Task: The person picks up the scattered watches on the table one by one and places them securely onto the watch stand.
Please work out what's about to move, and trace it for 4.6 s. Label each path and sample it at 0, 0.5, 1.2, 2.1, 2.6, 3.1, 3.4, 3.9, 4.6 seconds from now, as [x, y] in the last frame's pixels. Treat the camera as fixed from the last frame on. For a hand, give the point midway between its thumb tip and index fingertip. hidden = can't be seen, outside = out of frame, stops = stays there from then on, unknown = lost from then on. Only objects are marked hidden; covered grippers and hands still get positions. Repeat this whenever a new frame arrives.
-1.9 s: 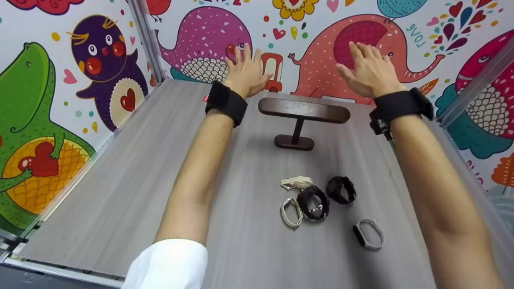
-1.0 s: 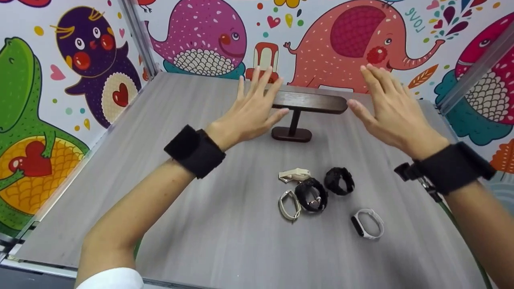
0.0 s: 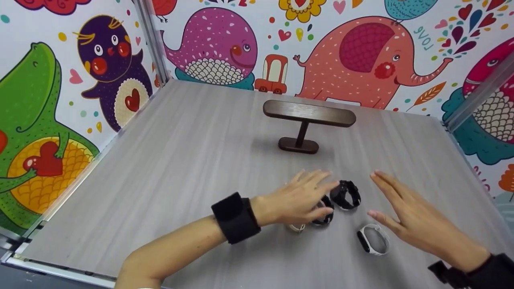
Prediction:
white fitness band: [373, 239] [373, 239] [373, 239] [369, 219] [366, 175] [357, 144] [367, 128] [366, 118] [356, 119]
left hand: [335, 199] [347, 214] [359, 242] [362, 221] [357, 180] [329, 129] [295, 113] [276, 111] [275, 110]
right hand: [369, 196] [373, 217] [369, 243] [364, 222] [362, 179] [354, 148] [362, 133] [361, 122] [350, 123]

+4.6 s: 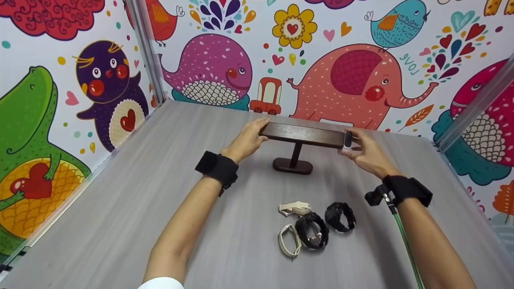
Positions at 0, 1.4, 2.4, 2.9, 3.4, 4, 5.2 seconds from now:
white fitness band: [348, 140] [323, 136] [309, 134] stops
black watch with bluish face: [312, 231] [312, 231] [312, 231] [312, 231] [312, 231] [312, 231] [321, 208]
left hand: [269, 132] [269, 132] [269, 132] [271, 135] [293, 174] [298, 212] [309, 207]
right hand: [342, 145] [319, 141] [305, 138] [309, 137] [315, 172] [309, 215] [321, 212]

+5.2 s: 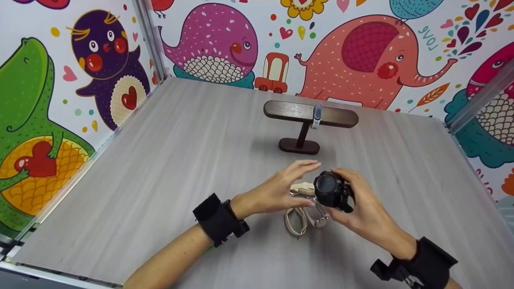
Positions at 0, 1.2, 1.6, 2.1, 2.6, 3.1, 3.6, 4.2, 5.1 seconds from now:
black watch with bluish face: [330, 189] [320, 170] [316, 162] [283, 122] [259, 107] [261, 105] [267, 107] [289, 109] [301, 112]
left hand: [317, 188] [321, 174] [316, 166] [284, 127] [261, 112] [263, 110] [268, 112] [290, 115] [301, 118]
right hand: [329, 194] [319, 175] [315, 166] [342, 129] [350, 121] [344, 122] stops

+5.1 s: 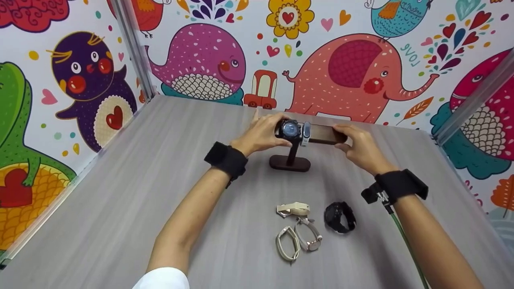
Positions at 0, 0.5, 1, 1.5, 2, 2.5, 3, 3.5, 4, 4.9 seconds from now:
black sports watch: [340, 218] [340, 218] [340, 218] [340, 218] [340, 218] [335, 218] [325, 201] [325, 199] [320, 198] [339, 161]
left hand: [291, 136] [294, 137] [295, 136] [295, 171] [314, 218] [307, 227] [319, 207] [325, 204] [321, 202] [286, 157]
right hand: [335, 140] [335, 140] [334, 139] [332, 171] [335, 214] [332, 221] [325, 208] [327, 204] [321, 201] [338, 167]

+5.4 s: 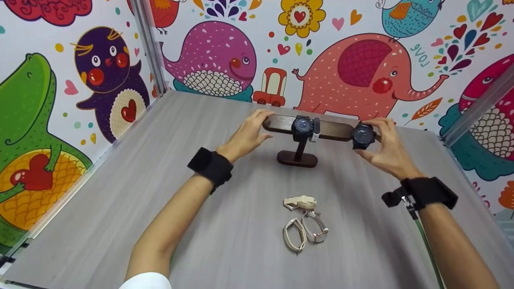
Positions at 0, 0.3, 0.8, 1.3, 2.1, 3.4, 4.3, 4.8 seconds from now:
black sports watch: [363, 135] [362, 131] [354, 135] [351, 134] [343, 131] [330, 130] stops
left hand: [274, 128] [275, 126] [275, 126] [275, 128] [275, 127] [275, 127] [286, 159] [285, 193]
right hand: [359, 142] [357, 138] [351, 141] [348, 140] [339, 139] [327, 137] [320, 165] [308, 202]

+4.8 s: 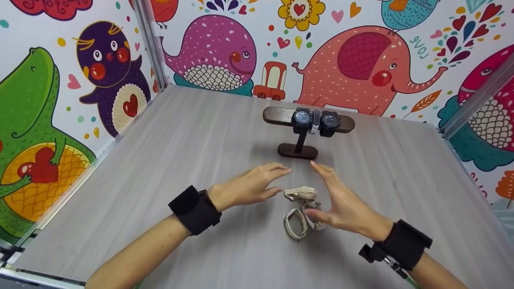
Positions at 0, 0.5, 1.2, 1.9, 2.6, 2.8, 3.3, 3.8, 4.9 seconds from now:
beige strap watch: [296, 224] [296, 224] [295, 222] [292, 215] [294, 206] [286, 206] [281, 207] [279, 199] [308, 163]
left hand: [286, 183] [288, 208] [283, 223] [283, 226] [294, 204] [292, 199] [281, 195] [280, 199] [299, 169]
right hand: [308, 191] [296, 213] [291, 226] [290, 218] [295, 199] [297, 194] [284, 206] [277, 206] [305, 168]

